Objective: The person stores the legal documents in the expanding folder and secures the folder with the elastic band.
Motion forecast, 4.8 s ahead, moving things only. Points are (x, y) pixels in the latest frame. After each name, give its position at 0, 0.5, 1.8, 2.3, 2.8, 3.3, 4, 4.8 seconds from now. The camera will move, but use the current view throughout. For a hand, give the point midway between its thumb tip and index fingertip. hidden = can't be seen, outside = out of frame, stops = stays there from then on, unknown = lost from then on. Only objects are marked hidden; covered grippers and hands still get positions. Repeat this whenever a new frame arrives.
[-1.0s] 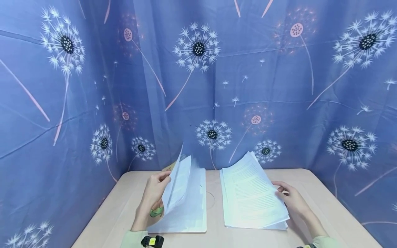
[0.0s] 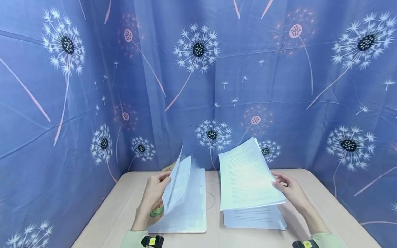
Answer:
bunch of printed white documents: (248, 178) (244, 176) (226, 173) (220, 173) (214, 173) (210, 176) (206, 178) (200, 180)
right hand: (274, 177) (270, 175) (251, 171) (246, 170) (241, 171) (235, 172) (231, 175) (220, 179)

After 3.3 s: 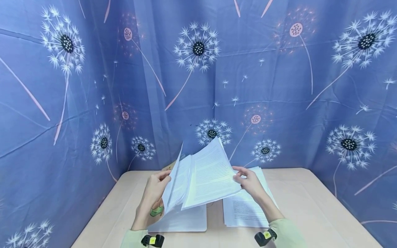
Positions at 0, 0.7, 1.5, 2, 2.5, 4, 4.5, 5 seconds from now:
bunch of printed white documents: (210, 175) (206, 177) (201, 180) (198, 181) (195, 182) (189, 185) stops
right hand: (235, 172) (232, 174) (220, 178) (214, 180) (209, 182) (197, 186) (195, 187) (193, 189)

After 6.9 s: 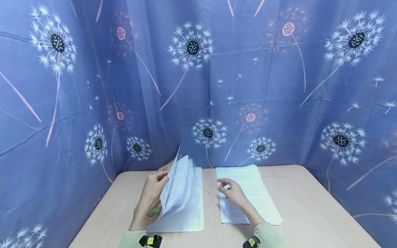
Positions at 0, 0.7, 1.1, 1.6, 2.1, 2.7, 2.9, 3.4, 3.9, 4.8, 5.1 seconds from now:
right hand: (220, 184) (245, 182) (260, 184) (268, 187) (267, 189) (268, 190) (269, 191) (268, 190) (269, 188) (271, 183) (273, 184)

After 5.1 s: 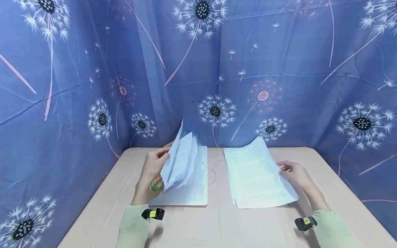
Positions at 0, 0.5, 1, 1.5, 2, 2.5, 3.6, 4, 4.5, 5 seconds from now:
bunch of printed white documents: (257, 174) (257, 174) (257, 164) (249, 158) (240, 155) (232, 154) (216, 157) (211, 159) (206, 161) (201, 162)
right hand: (281, 168) (284, 168) (284, 164) (278, 158) (268, 155) (259, 155) (242, 157) (236, 159) (226, 162) (217, 164)

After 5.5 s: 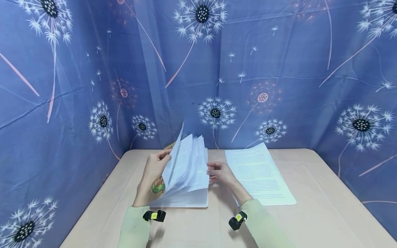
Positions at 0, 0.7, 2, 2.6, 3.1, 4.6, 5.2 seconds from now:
right hand: (209, 168) (199, 172) (205, 170) (224, 169) (239, 170) (279, 174) (285, 175)

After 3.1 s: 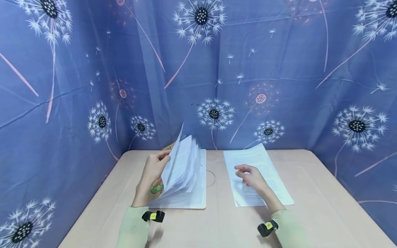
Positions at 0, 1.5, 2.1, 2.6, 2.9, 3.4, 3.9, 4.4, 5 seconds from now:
right hand: (238, 170) (277, 174) (283, 175) (280, 178) (281, 178) (280, 181) (278, 177) (279, 174) (277, 180)

